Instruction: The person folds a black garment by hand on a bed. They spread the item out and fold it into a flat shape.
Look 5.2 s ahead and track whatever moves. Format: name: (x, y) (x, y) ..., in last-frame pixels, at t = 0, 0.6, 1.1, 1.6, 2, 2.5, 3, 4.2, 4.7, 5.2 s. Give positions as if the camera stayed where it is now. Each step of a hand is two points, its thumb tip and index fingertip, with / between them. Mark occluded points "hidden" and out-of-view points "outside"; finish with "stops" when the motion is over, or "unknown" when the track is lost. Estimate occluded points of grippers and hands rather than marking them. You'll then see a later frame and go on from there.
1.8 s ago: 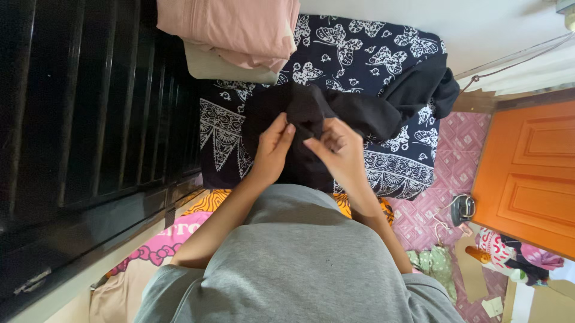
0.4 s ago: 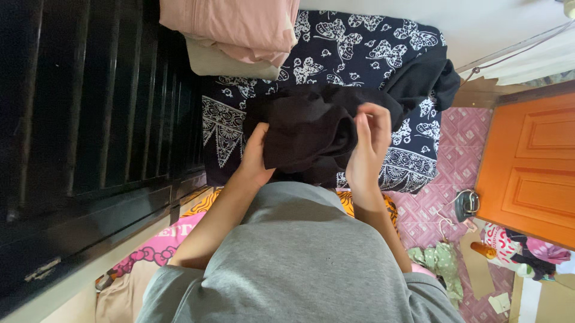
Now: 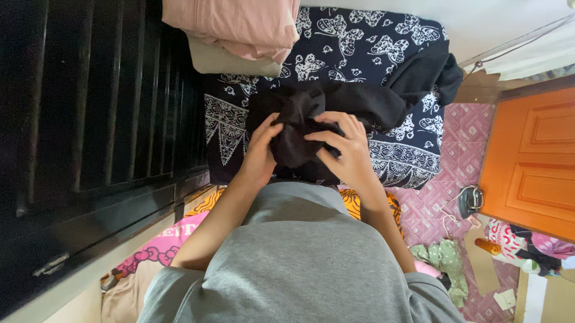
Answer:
black trousers: (323, 112) (318, 111) (327, 115) (359, 106) (349, 109) (337, 110) (337, 89) (349, 100) (338, 102) (339, 94)
left hand: (279, 126)/(289, 116) (285, 131)/(300, 128) (283, 131)/(297, 129) (288, 118)/(282, 117) (268, 148)/(236, 143) (224, 126)/(217, 117) (252, 107)/(230, 90) (164, 114)/(162, 89) (284, 149)/(259, 155) (249, 128)/(236, 120)
right hand: (321, 150)/(310, 134) (328, 128)/(328, 120) (322, 151)/(321, 143) (448, 116)/(490, 74) (500, 85)/(501, 72) (461, 116)/(457, 106) (453, 77)/(477, 52) (531, 63)/(541, 54) (387, 139)/(384, 136) (359, 137)/(353, 134)

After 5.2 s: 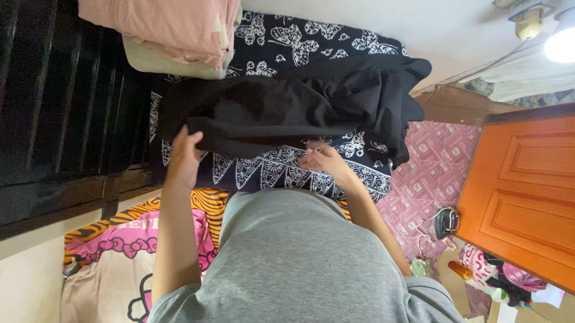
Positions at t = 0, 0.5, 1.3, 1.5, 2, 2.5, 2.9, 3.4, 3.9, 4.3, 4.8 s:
black trousers: (292, 108) (279, 113) (287, 111) (265, 111) (240, 110) (273, 118) (288, 123) (284, 122) (263, 120) (250, 100) (272, 137)
left hand: (198, 137)/(187, 127) (134, 162)/(149, 124) (145, 139)/(147, 139) (92, 133)/(99, 149) (65, 144)/(35, 125) (167, 131)/(126, 112) (176, 127)/(169, 148) (138, 116)/(134, 121) (30, 128)/(26, 131) (35, 74)/(20, 76) (105, 133)/(107, 129)
right hand: (310, 151)/(307, 147) (358, 119)/(354, 125) (393, 80)/(429, 38) (369, 88)/(369, 81) (351, 98)/(351, 96) (433, 94)/(431, 92) (426, 117)/(425, 117) (414, 124)/(416, 127) (378, 150)/(385, 140) (437, 109)/(436, 96) (480, 145)/(472, 146)

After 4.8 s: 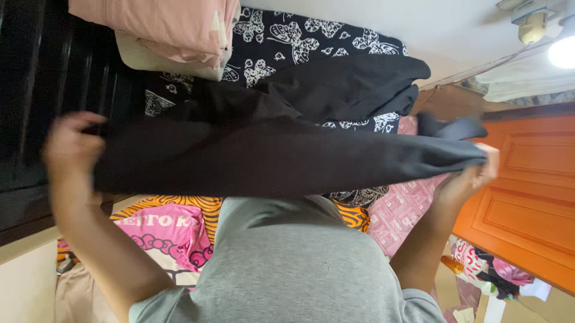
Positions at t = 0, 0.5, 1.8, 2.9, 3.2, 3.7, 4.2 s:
black trousers: (270, 139) (272, 136) (283, 136) (269, 149) (255, 156) (253, 149) (256, 149)
left hand: (99, 133)/(101, 128) (166, 176)/(160, 170) (150, 111)/(153, 124) (105, 151)/(81, 126) (85, 157)/(61, 137) (68, 121)/(57, 113) (76, 117)/(75, 108)
right hand: (477, 149)/(469, 150) (391, 176)/(390, 160) (430, 124)/(424, 104) (364, 119)/(372, 99) (378, 122)/(384, 115) (442, 132)/(443, 122) (378, 159)/(376, 149)

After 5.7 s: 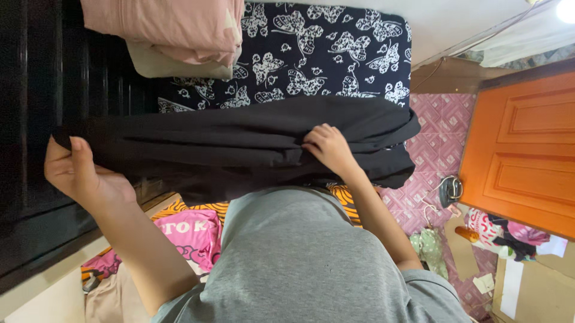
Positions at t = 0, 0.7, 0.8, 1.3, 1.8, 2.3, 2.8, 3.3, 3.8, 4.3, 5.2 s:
black trousers: (256, 145) (245, 143) (240, 143) (239, 124) (258, 126) (252, 85) (282, 76) (297, 86) (293, 93) (274, 97) (295, 113)
left hand: (79, 136)/(84, 132) (81, 126)/(59, 128) (57, 131)/(30, 130) (7, 112)/outside (97, 83)/(81, 73) (98, 65)/outside (114, 49)/(70, 44) (218, 109)/(180, 90) (193, 113)/(200, 112) (139, 126)/(153, 109) (179, 156)/(167, 154)
right hand: (305, 145)/(308, 140) (364, 145)/(369, 136) (382, 133)/(388, 128) (428, 103)/(433, 95) (460, 105)/(450, 102) (471, 55)/(462, 56) (370, 92)/(369, 72) (304, 166)/(308, 152) (323, 147)/(330, 146) (421, 154)/(424, 140) (414, 141)/(405, 130)

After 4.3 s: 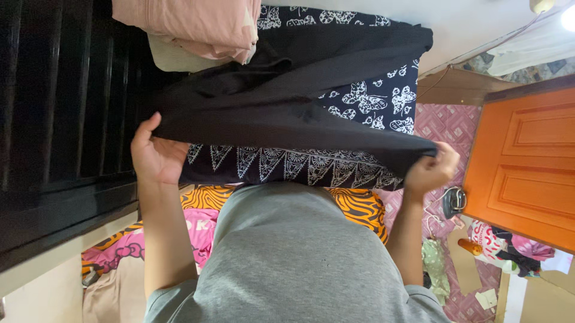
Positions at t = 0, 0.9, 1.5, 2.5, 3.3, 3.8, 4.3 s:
black trousers: (287, 94) (306, 112) (301, 113) (292, 115) (235, 75) (246, 78) (262, 92)
left hand: (155, 116)/(169, 100) (190, 150)/(178, 148) (231, 166)/(218, 155) (216, 161)/(208, 151) (133, 162)/(116, 159) (194, 145)/(176, 123) (207, 141)/(193, 115)
right hand: (433, 157)/(437, 143) (424, 145)/(416, 134) (390, 128)/(388, 119) (309, 38)/(305, 3) outside (101, 29)/outside (274, 171)/(275, 146)

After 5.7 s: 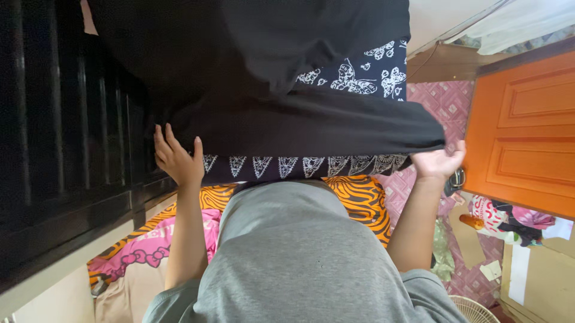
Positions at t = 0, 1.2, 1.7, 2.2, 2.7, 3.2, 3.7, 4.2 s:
black trousers: (270, 81) (265, 87) (267, 85) (272, 89) (274, 97) (274, 104) (289, 71) (277, 97)
left hand: (198, 139)/(167, 125) (158, 139)/(154, 143) (155, 144)/(163, 136) (154, 147)/(164, 137) (130, 150)/(132, 155) (133, 153)/(143, 139) (73, 105)/(89, 85) (150, 159)/(148, 158)
right hand: (460, 140)/(430, 117) (442, 123)/(435, 128) (427, 128)/(419, 125) (434, 124)/(428, 119) (485, 140)/(490, 146) (451, 141)/(450, 142) (499, 87)/(504, 86) (421, 126)/(424, 125)

